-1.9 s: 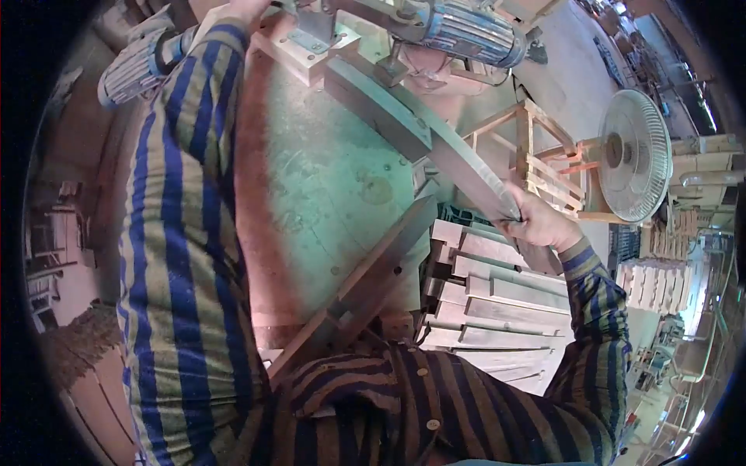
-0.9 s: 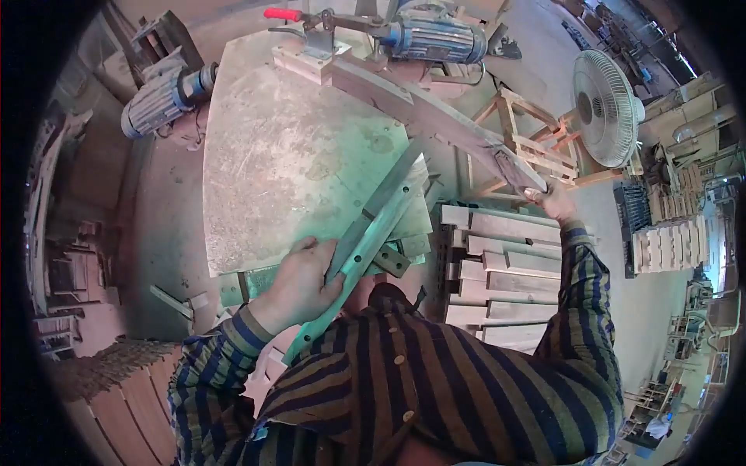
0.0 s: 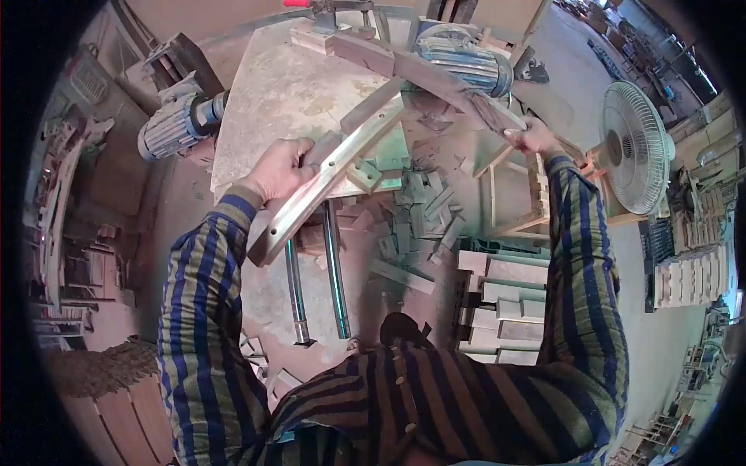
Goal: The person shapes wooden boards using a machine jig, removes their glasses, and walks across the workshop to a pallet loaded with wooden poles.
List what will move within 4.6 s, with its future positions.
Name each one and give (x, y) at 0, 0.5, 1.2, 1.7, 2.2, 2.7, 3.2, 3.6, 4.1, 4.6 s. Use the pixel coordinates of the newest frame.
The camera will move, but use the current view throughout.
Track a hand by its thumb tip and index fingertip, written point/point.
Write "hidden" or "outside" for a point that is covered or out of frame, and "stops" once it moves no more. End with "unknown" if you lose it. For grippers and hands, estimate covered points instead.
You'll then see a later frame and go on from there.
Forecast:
wooden board with dark grain: (434, 79) (460, 122) (360, 143) (361, 146) (361, 146) (358, 119) (402, 102) (419, 145) (407, 124) (425, 95)
short cut wooden piece: hidden (355, 44) (355, 44) (370, 47) (377, 49) (519, 252) hidden hidden hidden hidden
sliding jig table with wooden fences: (309, 107) (299, 101) (312, 168) (315, 151) stops
red-handled toggle clamp: (326, 9) (326, 9) (326, 9) (332, 30) (331, 28) stops
left hand: (314, 171)/(310, 159) (302, 148)/(288, 143) (326, 235)/(308, 229) (309, 16)/(318, 25) outside (302, 125)/(302, 125) (356, 102)/(364, 108) (365, 113)/(370, 103) (362, 88)/(366, 81) outside
right hand: (504, 132)/(509, 133) (510, 155)/(508, 150) (437, 118)/(428, 129) (394, 70)/(392, 78) (421, 69)/(417, 75) (529, 276)/(518, 273) (555, 416)/(548, 414) (533, 208)/(561, 160) (460, 179)/(460, 149) (461, 114)/(460, 100)

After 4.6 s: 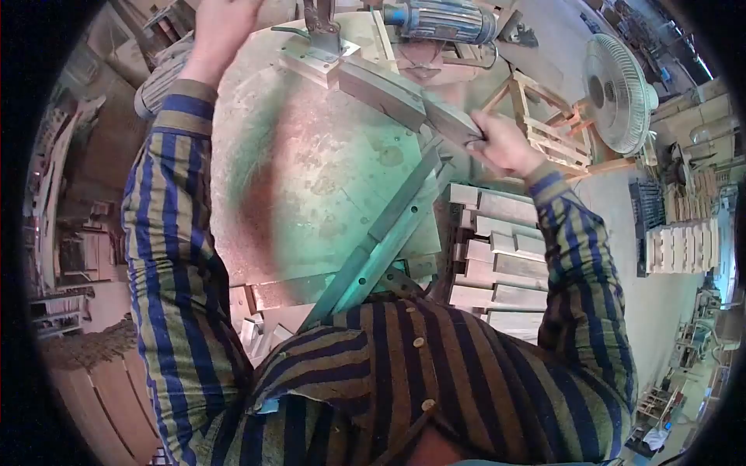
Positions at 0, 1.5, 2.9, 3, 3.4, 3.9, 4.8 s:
wooden board with dark grain: (434, 111) (402, 16) (402, 16) (402, 16) (402, 16) (402, 16) (380, 83)
sliding jig table with wooden fences: (326, 169) (316, 168) (293, 60) (295, 59) (297, 56) (302, 18) (325, 159)
left hand: outside (260, 144)/(244, 106) (278, 153)/(272, 138) (281, 149)/(274, 134) (283, 137)/(278, 126) (271, 98)/(269, 92) (242, 50)/(253, 59)
right hand: (478, 144)/(477, 127) (347, 321)/(316, 288) (298, 134)/(301, 109) (301, 129)/(303, 105) (300, 124)/(303, 101) (290, 81)/(295, 60) (410, 90)/(408, 88)

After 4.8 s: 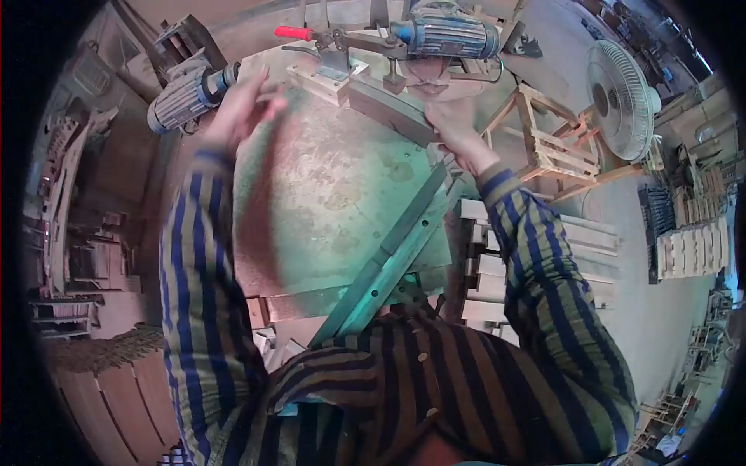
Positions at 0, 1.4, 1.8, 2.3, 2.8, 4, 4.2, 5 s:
wooden board with dark grain: (396, 103) (513, 275) (503, 359) hidden hidden hidden hidden hidden
long curved wooden board: hidden hidden hidden hidden hidden (537, 347) (541, 344) (620, 351)
left hand: (264, 67)/(274, 75) outside outside/(477, 464) outside/(555, 457) (309, 355)/(299, 347) (309, 341)/(309, 331) (312, 334)/(312, 324) (516, 340)/(525, 330)
right hand: (427, 109)/(424, 108) (520, 296)/(510, 292) (495, 368)/(493, 364) (511, 437)/(507, 431) (497, 342)/(507, 333) (523, 334)/(535, 352) (518, 334)/(531, 343) (546, 416)/(555, 393)

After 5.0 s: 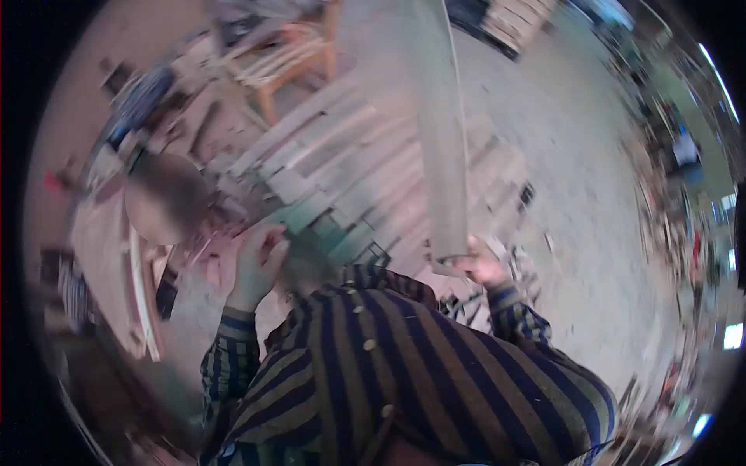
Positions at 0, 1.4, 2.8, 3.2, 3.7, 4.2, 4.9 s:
long curved wooden board: (443, 128) (135, 292) (146, 299) (144, 303) (146, 323) (154, 320) (147, 298)
sliding jig table with wooden fences: (111, 262) (111, 262) (111, 262) (111, 262) (111, 262) (119, 301) (116, 284)
left hand: (285, 245)/(282, 230) (142, 321)/(136, 322) (163, 330)/(151, 315) (162, 332)/(150, 315) (166, 355)/(154, 345) (172, 341)/(163, 337) (162, 325)/(147, 326)
right hand: (454, 263)/(438, 235) (134, 317)/(118, 306) (150, 313)/(144, 297) (166, 317)/(137, 303) (172, 356)/(130, 340) (165, 328)/(142, 328) (178, 319)/(139, 311)

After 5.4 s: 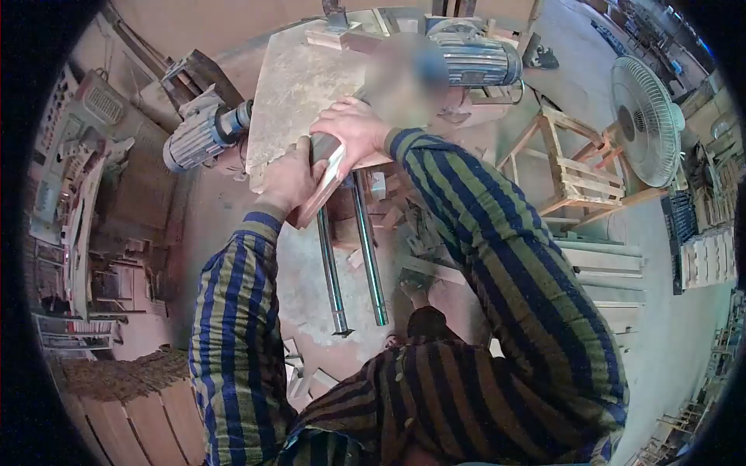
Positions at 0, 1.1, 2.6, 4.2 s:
long curved wooden board: (336, 130) (339, 120) (398, 34) (449, 84)
sliding jig table with wooden fences: (315, 91) (316, 82) (339, 58) (339, 58)
left hand: (324, 165)/(304, 148) (315, 159)/(295, 141) (328, 124)/(329, 66) outside
right hand: (345, 176)/(314, 131) (337, 172)/(308, 128) (358, 71)/(341, 69) (496, 109)/(479, 99)

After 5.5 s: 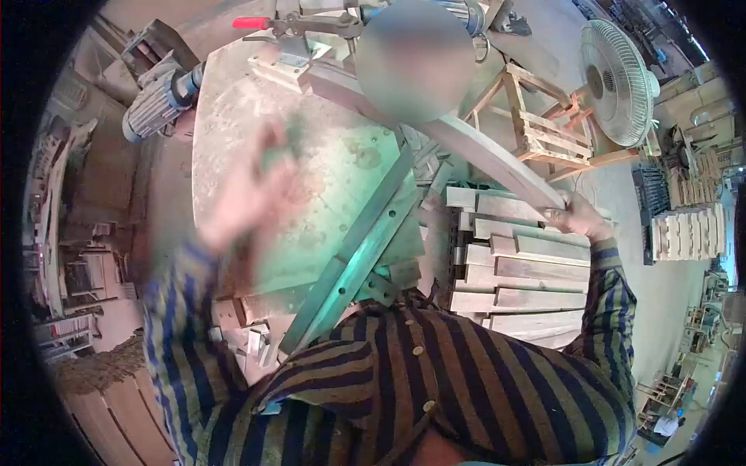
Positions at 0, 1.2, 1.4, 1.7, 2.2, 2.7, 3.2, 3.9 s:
long curved wooden board: (455, 132) (459, 92) (469, 83) (477, 73) (481, 112) (356, 140) (369, 202) (369, 202)
sliding jig table with wooden fences: (303, 181) (284, 139) (278, 115) (273, 97) (269, 84) (279, 170) (316, 209) (316, 209)
left hand: (289, 158)/(278, 126) (322, 208)/(314, 188) (313, 181)/(310, 161) (303, 155)/(299, 134) (283, 134)/(267, 130) (315, 237)/(297, 234) (236, 64)/(248, 71) outside
right hand: (544, 213)/(540, 201) (518, 143)/(522, 136) (514, 123)/(518, 117) (506, 101)/(511, 99) (519, 160)/(509, 150) (426, 155)/(414, 164) (387, 104)/(389, 102) (424, 92)/(415, 92)

